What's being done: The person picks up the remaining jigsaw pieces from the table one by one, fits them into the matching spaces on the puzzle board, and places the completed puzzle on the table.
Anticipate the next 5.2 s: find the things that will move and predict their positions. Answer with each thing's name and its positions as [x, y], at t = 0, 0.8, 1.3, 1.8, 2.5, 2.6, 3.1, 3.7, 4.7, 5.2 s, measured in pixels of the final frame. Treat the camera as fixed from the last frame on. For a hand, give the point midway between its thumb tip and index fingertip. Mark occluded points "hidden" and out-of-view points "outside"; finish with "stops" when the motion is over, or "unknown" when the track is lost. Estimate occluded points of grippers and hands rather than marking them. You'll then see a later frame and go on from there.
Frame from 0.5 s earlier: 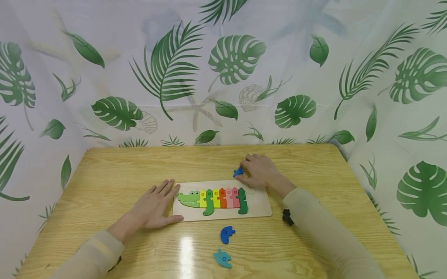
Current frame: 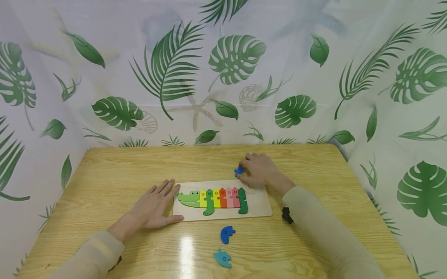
small blue puzzle piece: [240, 171] [241, 171] [241, 171] [245, 174] [246, 178] [246, 179] [248, 181] [249, 187] [249, 195] [250, 197]
right hand: [244, 168] [244, 168] [246, 169] [249, 171] [250, 176] [250, 176] [252, 179] [252, 184] [252, 191] [252, 193]

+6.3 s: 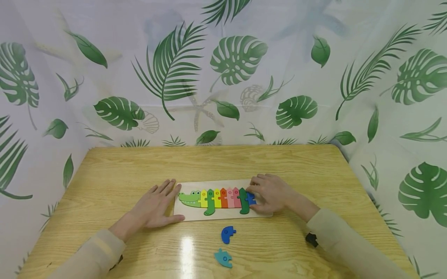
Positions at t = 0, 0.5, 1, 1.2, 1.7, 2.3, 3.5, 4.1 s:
right hand: [253, 194] [253, 194] [253, 194] [252, 194] [250, 196] [246, 206] [233, 234] [231, 242]

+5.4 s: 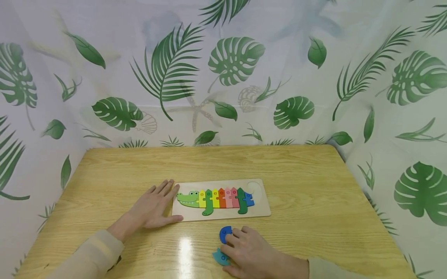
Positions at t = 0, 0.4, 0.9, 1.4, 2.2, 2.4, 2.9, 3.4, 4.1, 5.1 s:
teal puzzle piece: [221, 257] [225, 256] [234, 254] [242, 249] [247, 241] stops
right hand: [229, 250] [232, 249] [241, 246] [248, 240] [251, 232] [249, 233] [246, 236] [249, 234] stops

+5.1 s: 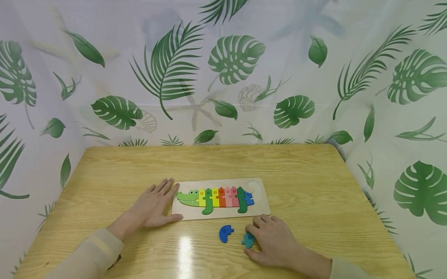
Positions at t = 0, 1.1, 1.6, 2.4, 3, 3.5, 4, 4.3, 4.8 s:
teal puzzle piece: [249, 240] [250, 225] [252, 214] [257, 202] [258, 197] stops
right hand: [251, 233] [252, 218] [254, 209] [259, 198] [260, 193] stops

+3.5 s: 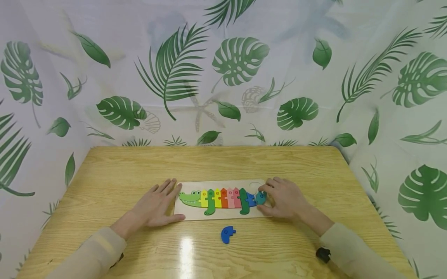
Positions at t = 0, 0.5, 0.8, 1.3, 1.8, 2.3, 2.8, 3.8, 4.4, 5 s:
right hand: [263, 194] [262, 194] [262, 194] [261, 194] [261, 195] [260, 195] [260, 194] [251, 201] [243, 212] [233, 221]

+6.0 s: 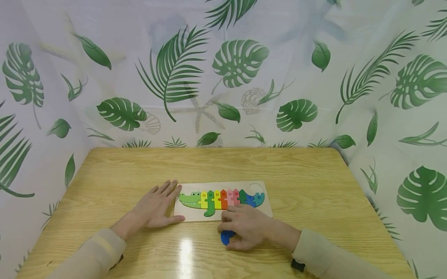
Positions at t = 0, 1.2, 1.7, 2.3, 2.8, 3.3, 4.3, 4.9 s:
dark blue curved tail puzzle piece: [227, 236] [228, 236] [230, 237] [235, 228] [240, 217] [243, 208] [251, 192] [255, 185]
right hand: [229, 231] [232, 232] [234, 232] [237, 223] [241, 212] [245, 205] [253, 189] [257, 182]

